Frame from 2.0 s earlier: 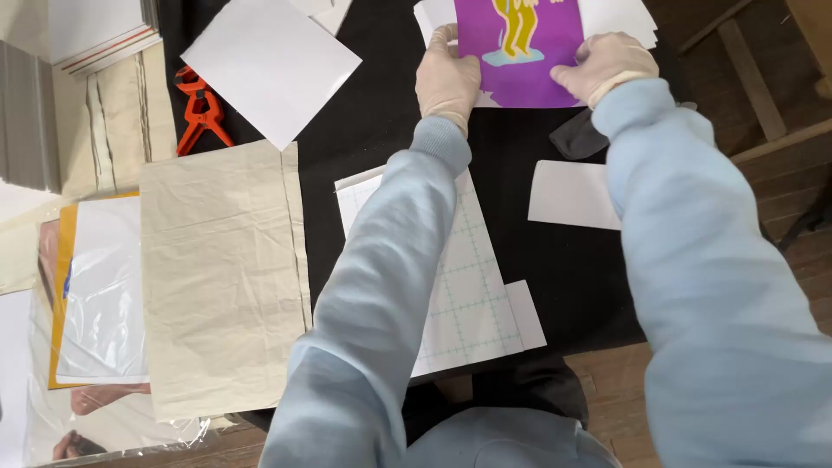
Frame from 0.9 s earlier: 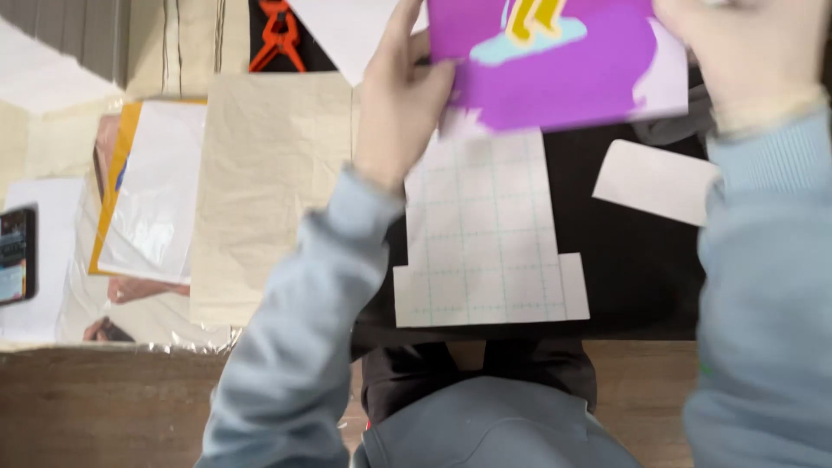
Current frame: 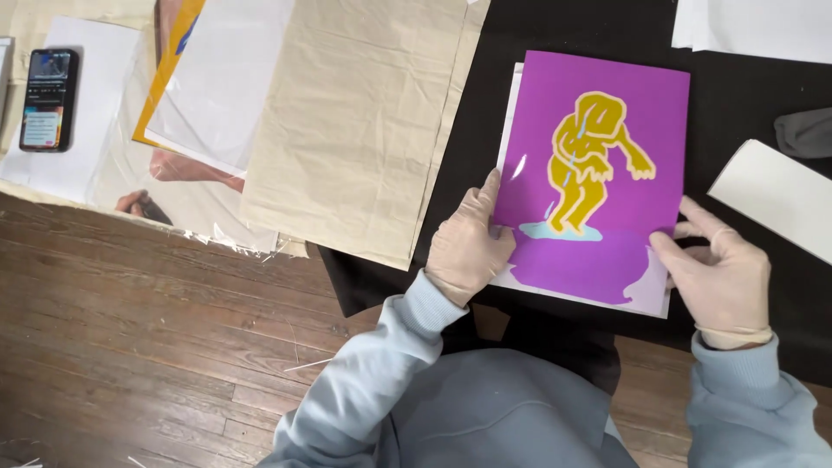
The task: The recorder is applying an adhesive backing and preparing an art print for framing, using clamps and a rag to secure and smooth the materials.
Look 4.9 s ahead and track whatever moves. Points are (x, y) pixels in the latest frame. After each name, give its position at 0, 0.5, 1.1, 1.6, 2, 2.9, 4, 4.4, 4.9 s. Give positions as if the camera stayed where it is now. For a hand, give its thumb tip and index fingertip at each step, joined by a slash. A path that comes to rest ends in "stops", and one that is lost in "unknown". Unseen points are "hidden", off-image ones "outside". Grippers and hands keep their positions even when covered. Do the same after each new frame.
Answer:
purple art print with yellow figure: (591, 175) (595, 179) (591, 203) (585, 215) (583, 215) (580, 221) (583, 222) (580, 233) (576, 244)
left hand: (510, 230)/(494, 165) (532, 300)/(534, 221) (515, 293)/(527, 225) (509, 292)/(531, 228) (507, 293)/(533, 229) (507, 295)/(525, 236) (513, 294)/(536, 233) (509, 291)/(530, 233) (498, 295)/(523, 234)
right hand: (658, 234)/(679, 192) (654, 238)/(667, 199) (659, 243)/(690, 205) (631, 317)/(629, 296) (631, 319)/(632, 296) (630, 323)/(628, 296) (631, 313)/(636, 293) (634, 309)/(632, 294) (633, 305)/(628, 293)

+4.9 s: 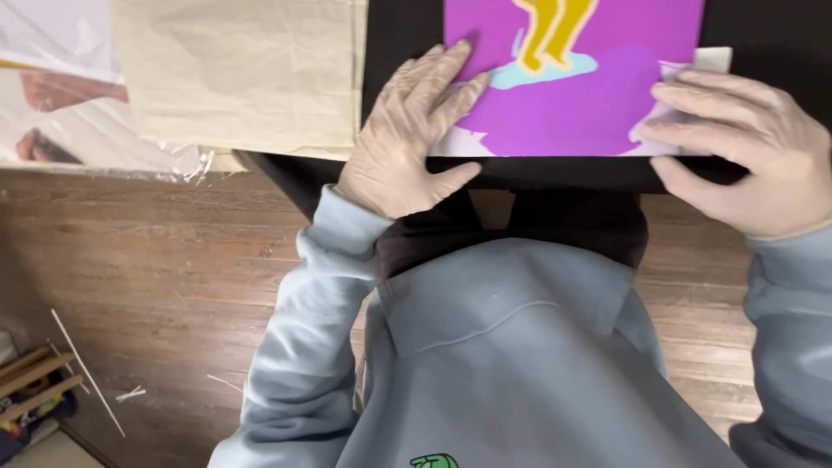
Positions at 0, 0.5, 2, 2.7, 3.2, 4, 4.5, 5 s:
left hand: (475, 171)/(489, 74) (496, 160)/(489, 88) (502, 169)/(514, 124) (485, 172)/(506, 117) (489, 164)/(496, 125) (471, 157)/(494, 120) (482, 155)/(493, 126) (482, 176)/(512, 133)
right hand: (655, 145)/(647, 127) (647, 159)/(650, 124) (614, 169)/(597, 87) (596, 155)/(586, 142) (606, 160)/(592, 143) (604, 146)/(599, 134) (602, 146)/(601, 133) (591, 158)/(584, 143)

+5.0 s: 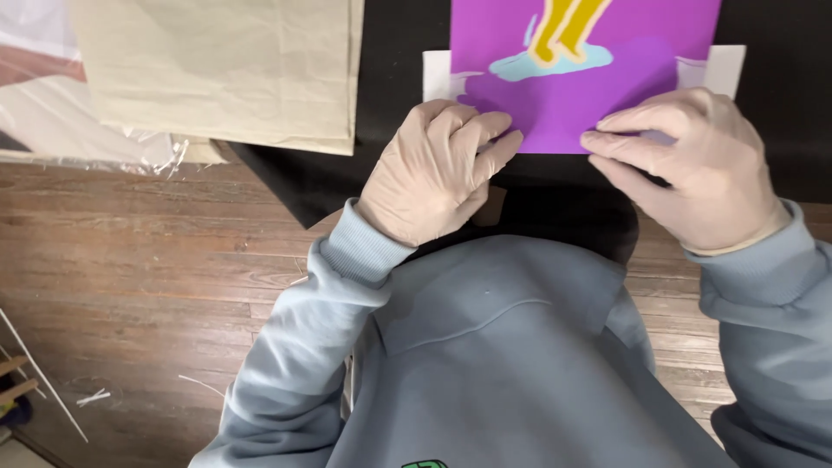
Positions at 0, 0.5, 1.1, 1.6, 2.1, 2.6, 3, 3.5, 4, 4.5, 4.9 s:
purple art print with yellow figure: (581, 70) (578, 57) (573, 67) (568, 70) (565, 72) (565, 47) (582, 6) outside stops
left hand: (480, 171)/(516, 126) (530, 152)/(550, 120) (530, 149)/(550, 122) (522, 152)/(550, 127) (519, 155)/(545, 125) (513, 149)/(546, 98) (515, 152)/(542, 100) (528, 165)/(527, 106) (539, 150)/(545, 87) (539, 155)/(558, 100) (518, 151)/(555, 92)
right hand: (598, 155)/(593, 139) (597, 158)/(590, 141) (640, 161)/(635, 136) (649, 164)/(650, 137) (646, 164)/(652, 133) (646, 148)/(646, 117) (635, 156)/(645, 131) (642, 144)/(650, 131) (651, 130)/(660, 117) (654, 170)/(657, 138) outside

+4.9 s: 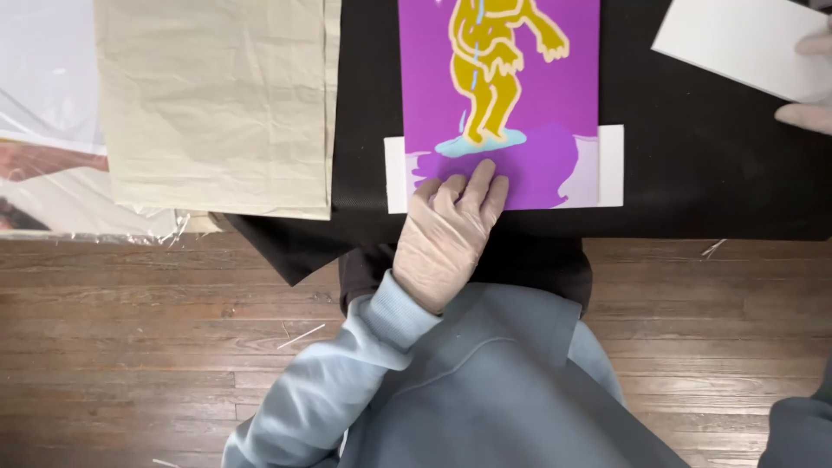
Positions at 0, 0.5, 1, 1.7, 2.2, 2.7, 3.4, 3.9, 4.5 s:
white card strip: (744, 45) (718, 50) (496, 157) (504, 159) (499, 162) stops
left hand: (476, 214)/(498, 169) (475, 219)/(497, 173) (490, 226)/(497, 178) (472, 218)/(485, 190) (465, 224)/(474, 200) (465, 219)/(474, 198) (460, 228)/(472, 210) (438, 219)/(462, 145) (442, 214)/(459, 149)
right hand: (772, 105)/(786, 55) (743, 148)/(738, 88) (556, 206)/(529, 143) (553, 204)/(527, 142) (549, 205)/(528, 142) (547, 208)/(526, 146) (546, 211)/(528, 149) (551, 210)/(529, 147) (553, 211)/(528, 151)

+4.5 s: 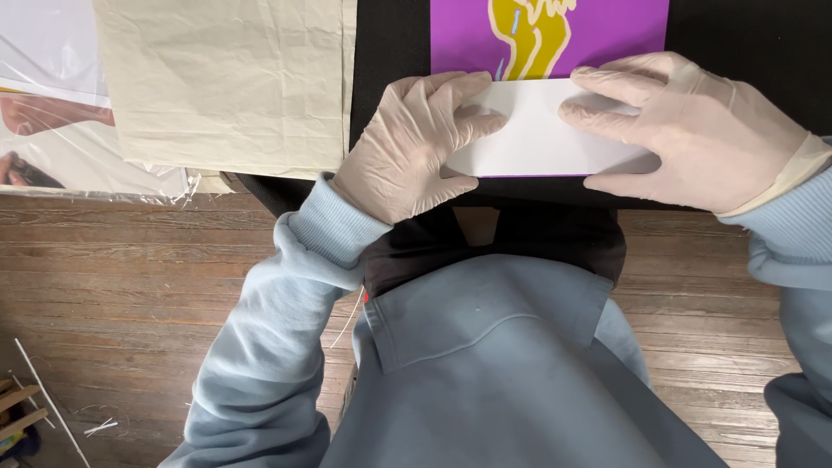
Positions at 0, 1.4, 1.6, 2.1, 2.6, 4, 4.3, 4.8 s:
white card strip: (541, 127) (539, 132) (551, 135) (557, 127) (547, 131) (555, 140) stops
left hand: (469, 179)/(494, 104) (479, 183)/(494, 117) (491, 180)/(494, 125) (530, 203)/(544, 153) (522, 180)/(534, 185) (535, 163)/(514, 132) (523, 167)/(515, 133) (508, 169)/(514, 128)
right hand: (597, 179)/(574, 108) (594, 177)/(570, 108) (594, 184)/(571, 115) (592, 177)/(566, 115) (583, 175)/(560, 103) outside unknown

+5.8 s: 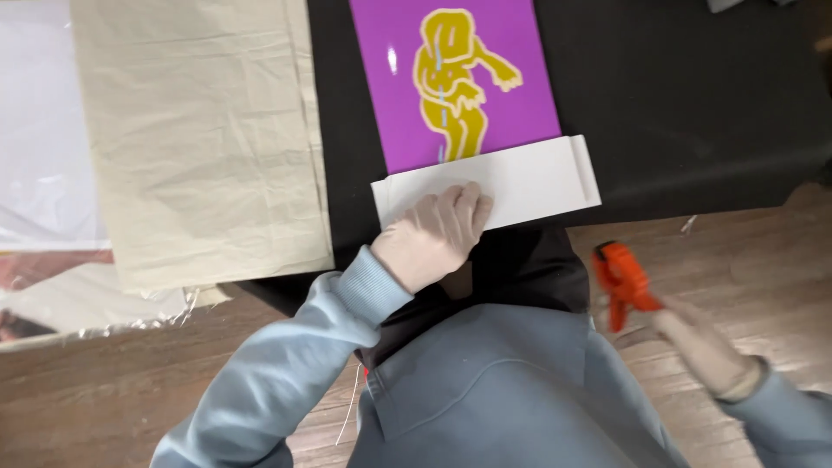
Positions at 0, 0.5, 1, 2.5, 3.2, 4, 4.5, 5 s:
orange spring clamp: (627, 283) (586, 261) (572, 214) hidden hidden (537, 221) stops
orange spring clamp: hidden hidden hidden hidden hidden outside outside (409, 437)
left hand: (454, 209)/(471, 185) (456, 208)/(472, 187) (451, 207)/(466, 186) (463, 261)/(467, 232) (448, 238)/(436, 224) outside outside (383, 427)/(433, 402)
right hand: (642, 311)/(623, 303) (574, 300)/(566, 293) (557, 249)/(552, 250) (508, 296)/(493, 236) (521, 248)/(500, 216) (506, 280)/(510, 255) (507, 250)/(488, 221) (505, 245)/(472, 210)

